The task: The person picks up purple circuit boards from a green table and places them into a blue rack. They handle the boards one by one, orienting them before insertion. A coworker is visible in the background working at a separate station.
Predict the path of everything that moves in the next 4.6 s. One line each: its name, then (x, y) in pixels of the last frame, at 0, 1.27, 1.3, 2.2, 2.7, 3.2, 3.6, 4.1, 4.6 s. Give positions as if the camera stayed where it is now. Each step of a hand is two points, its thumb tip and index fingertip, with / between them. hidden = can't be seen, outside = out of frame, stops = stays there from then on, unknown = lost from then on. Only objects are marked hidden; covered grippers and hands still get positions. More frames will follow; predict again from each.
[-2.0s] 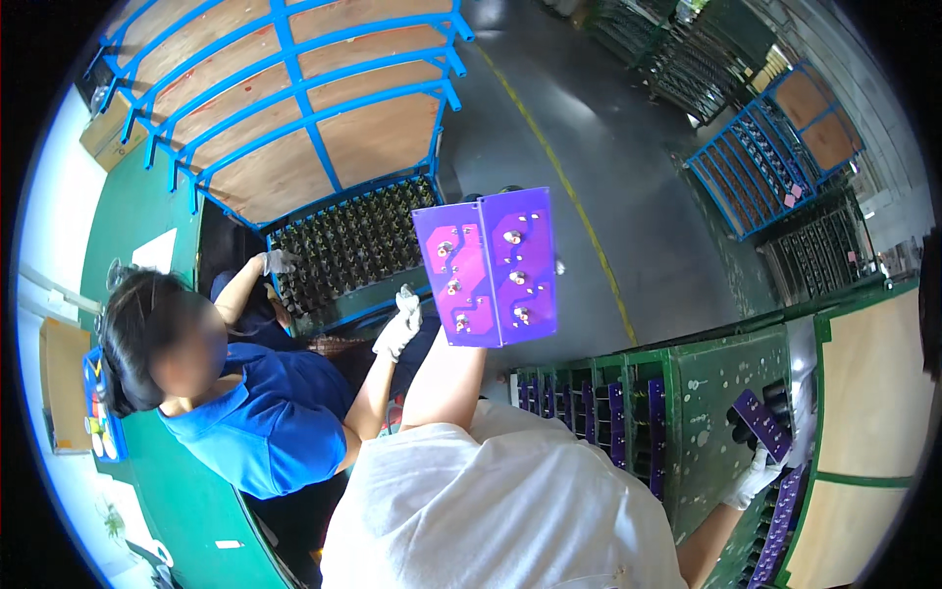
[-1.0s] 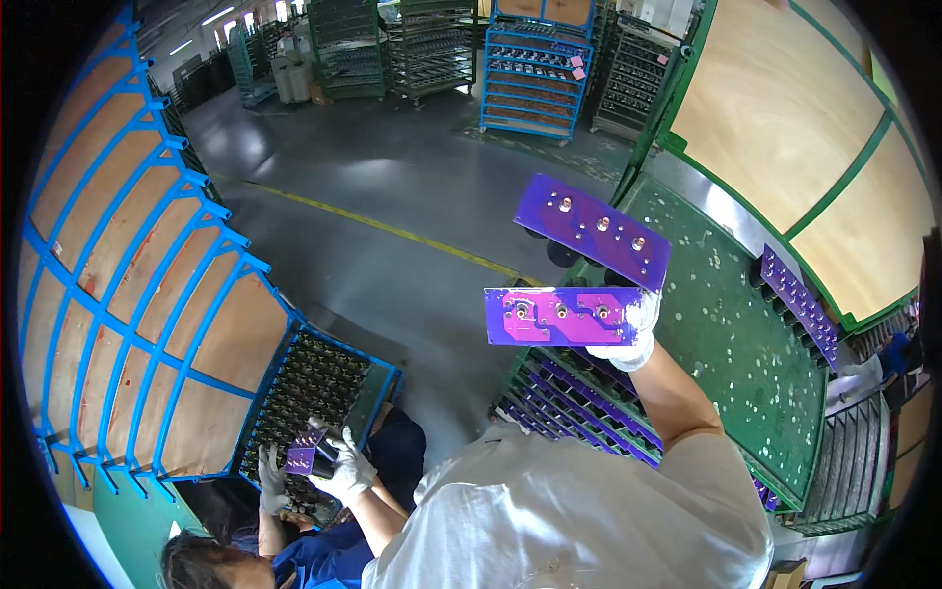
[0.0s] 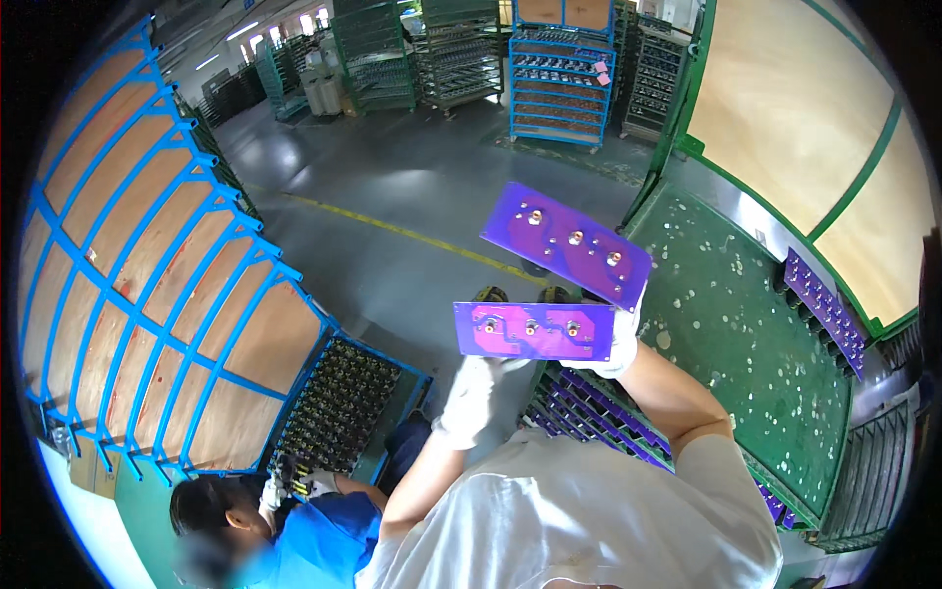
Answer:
pair of purple circuit boards: (553, 289) (447, 328) (446, 327) (408, 304) (469, 292) (501, 302) (423, 368) (395, 428) (379, 449)
left hand: (480, 365)/(488, 335) (399, 364)/(431, 322) (398, 365)/(430, 323) (403, 311)/(422, 279) (453, 301)/(443, 273) (529, 320)/(504, 295) (395, 364)/(401, 354) (382, 404)/(375, 409) (329, 430)/(329, 432)
right hand: (568, 347)/(555, 308) (449, 382)/(474, 311) (447, 381)/(473, 311) (604, 355)/(603, 341) (712, 372)/(714, 359) (780, 377)/(795, 364) (784, 331)/(801, 325) (781, 289)/(799, 306) (784, 304)/(795, 321)

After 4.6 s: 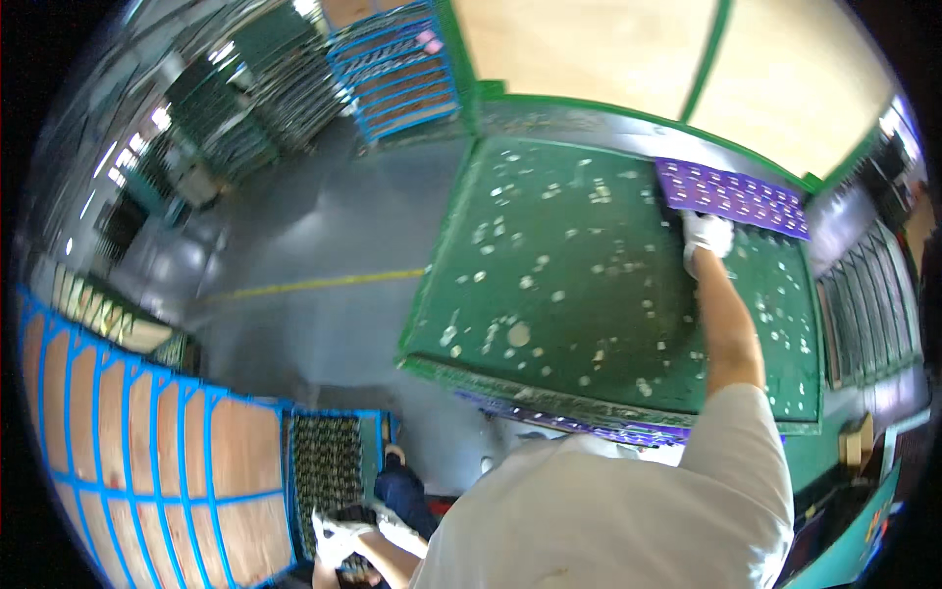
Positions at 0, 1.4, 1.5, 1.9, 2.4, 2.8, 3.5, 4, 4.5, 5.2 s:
purple three-section circuit board: (692, 187) (668, 250) (674, 243) (715, 256) (647, 284) (515, 351) (447, 374) (459, 373) (454, 392) (419, 405)
purple circuit board with capacitors: (755, 203) (721, 250) stops
purple two-section circuit board: (792, 215) (751, 229) stops
left hand: (301, 525)/(308, 523) (629, 249)/(627, 257) (640, 233)/(643, 239) (683, 232)/(685, 227) (589, 305)/(592, 275) (465, 372)/(484, 338) (422, 404)/(422, 361) (454, 396)/(437, 358) (425, 404)/(415, 368) unknown
right hand: (679, 201)/(703, 211) (664, 281)/(667, 282) (669, 277)/(669, 275) (689, 272)/(667, 269) (613, 337)/(636, 306) (538, 388)/(537, 352) (501, 403)/(483, 374) (509, 397)/(490, 376) (506, 410)/(484, 391) (488, 421)/(465, 399)

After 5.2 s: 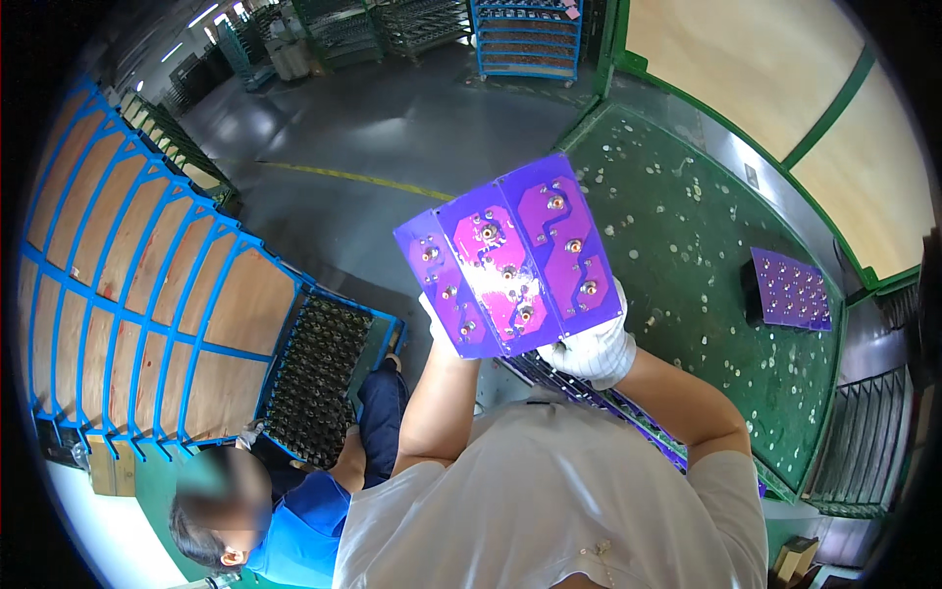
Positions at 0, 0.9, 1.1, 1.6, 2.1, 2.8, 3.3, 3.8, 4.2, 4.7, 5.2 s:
purple three-section circuit board: (509, 262) hidden hidden (289, 380) (316, 396) hidden hidden hidden hidden hidden hidden
purple circuit board with capacitors: (780, 289) (780, 289) (780, 289) (780, 289) (780, 289) (780, 289) (780, 289) (795, 267) (786, 286) (767, 310) (681, 323)
right hand: (540, 330)/(534, 293) (417, 353)/(398, 340) (432, 316)/(424, 307) (528, 271)/(524, 265) (543, 287)/(547, 278) (742, 383)/(759, 369) (764, 369)/(778, 345) (768, 280)/(770, 276) (779, 308)/(771, 297) (734, 348)/(767, 317) (670, 388)/(681, 363)

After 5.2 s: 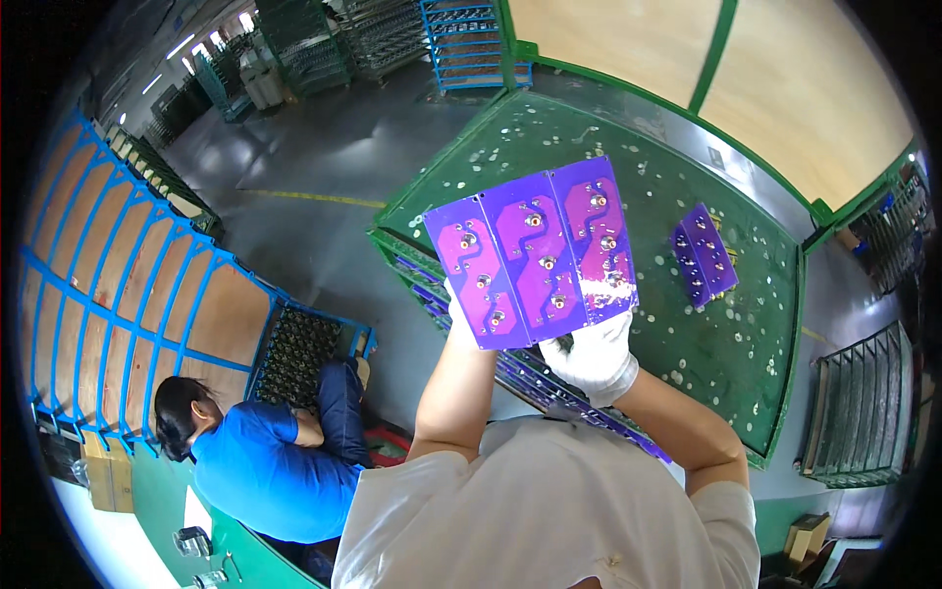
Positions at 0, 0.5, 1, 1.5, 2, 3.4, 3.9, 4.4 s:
purple circuit board with capacitors: (536, 255) (379, 254) (319, 250) (305, 249) (281, 246) (280, 324) (298, 356) (287, 362)
left hand: (461, 240)/(492, 213) (345, 250)/(365, 225) (306, 265)/(320, 244) (299, 271)/(307, 251) (286, 274)/(286, 254) (299, 344)/(295, 337) (292, 372)/(295, 355) (288, 384)/(294, 365)
right hand: (547, 327)/(545, 295) (406, 318)/(394, 290) (343, 304)/(327, 276) (329, 297)/(312, 266) (310, 295)/(290, 262) (303, 345)/(287, 322) (330, 350)/(325, 333) (299, 348)/(297, 345)

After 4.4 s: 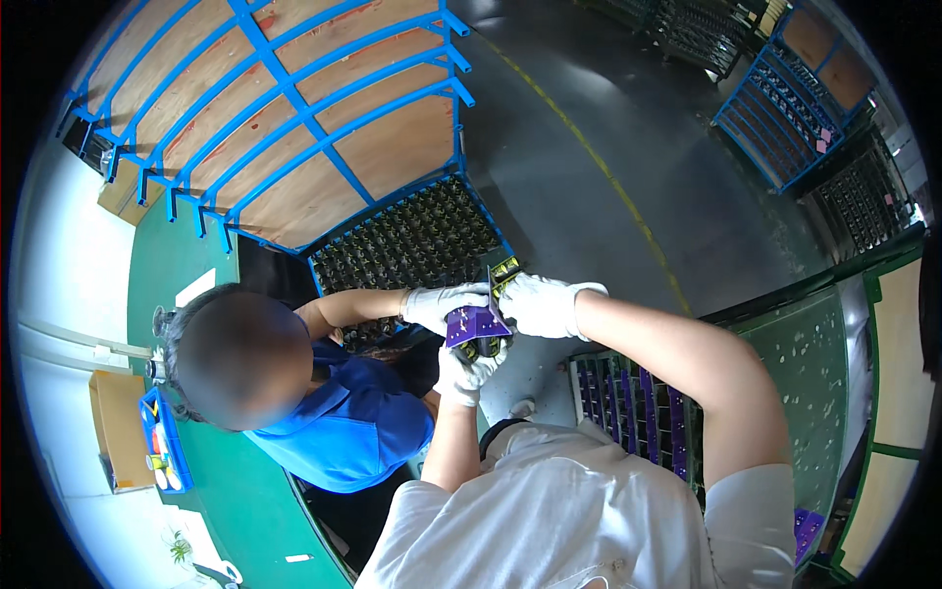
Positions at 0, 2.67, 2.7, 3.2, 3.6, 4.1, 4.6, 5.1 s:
purple circuit board with capacitors: (486, 312) (643, 347) (640, 334) (650, 277) (669, 320) (688, 372) (772, 414) (779, 428)
purple two-section circuit board: (805, 535) (805, 535) (805, 535) (805, 535) (800, 538) (800, 553) (820, 527) (807, 480)
left hand: (458, 325)/(482, 311) (633, 340)/(650, 335) (627, 328)/(647, 323) (623, 306)/(649, 286) (642, 348)/(665, 318) (666, 402)/(676, 380) (754, 453)/(757, 418) (755, 458)/(772, 427)
right hand: (522, 322)/(515, 309) (738, 493)/(752, 478) (749, 505)/(761, 496) (769, 573)/(797, 566) (778, 546)/(802, 531) (786, 556)/(793, 547) (803, 541)/(808, 519) (773, 493)/(782, 477)

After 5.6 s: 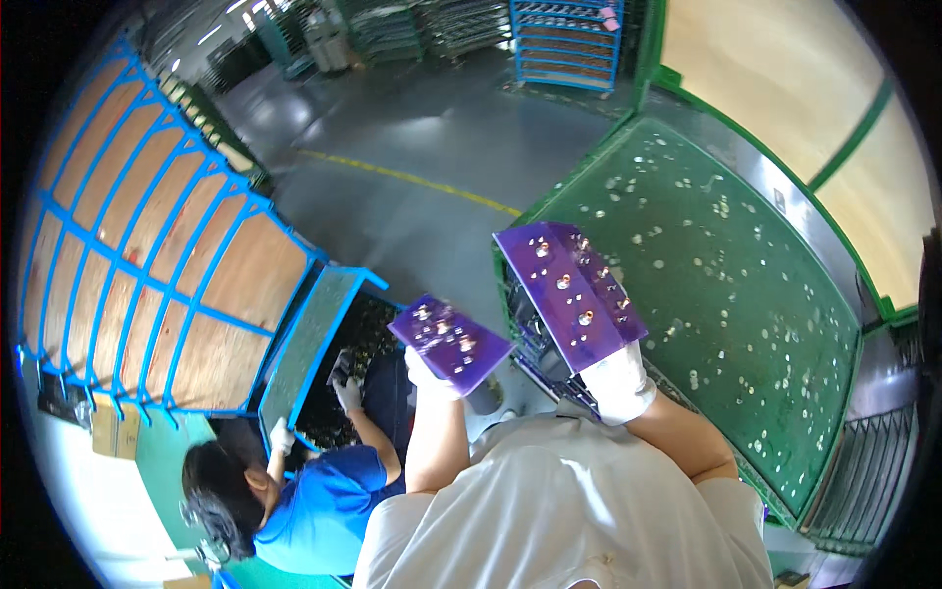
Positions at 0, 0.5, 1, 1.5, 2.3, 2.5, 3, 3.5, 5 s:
purple circuit board with capacitors: (449, 343) (432, 360) (416, 374) (402, 387) (383, 393) (382, 393) (365, 406) (361, 378) (364, 397)
purple two-section circuit board: (571, 293) (474, 346) (448, 353) (420, 347) (394, 351) (391, 350) (391, 350) (419, 339) (394, 354)
right hand: (572, 318)/(561, 285) (474, 390)/(472, 338) (453, 402)/(439, 345) (421, 393)/(408, 340) (398, 398)/(381, 333) (394, 393)/(378, 332) (398, 378)/(392, 329) (425, 348)/(419, 325) (442, 374)/(432, 313)

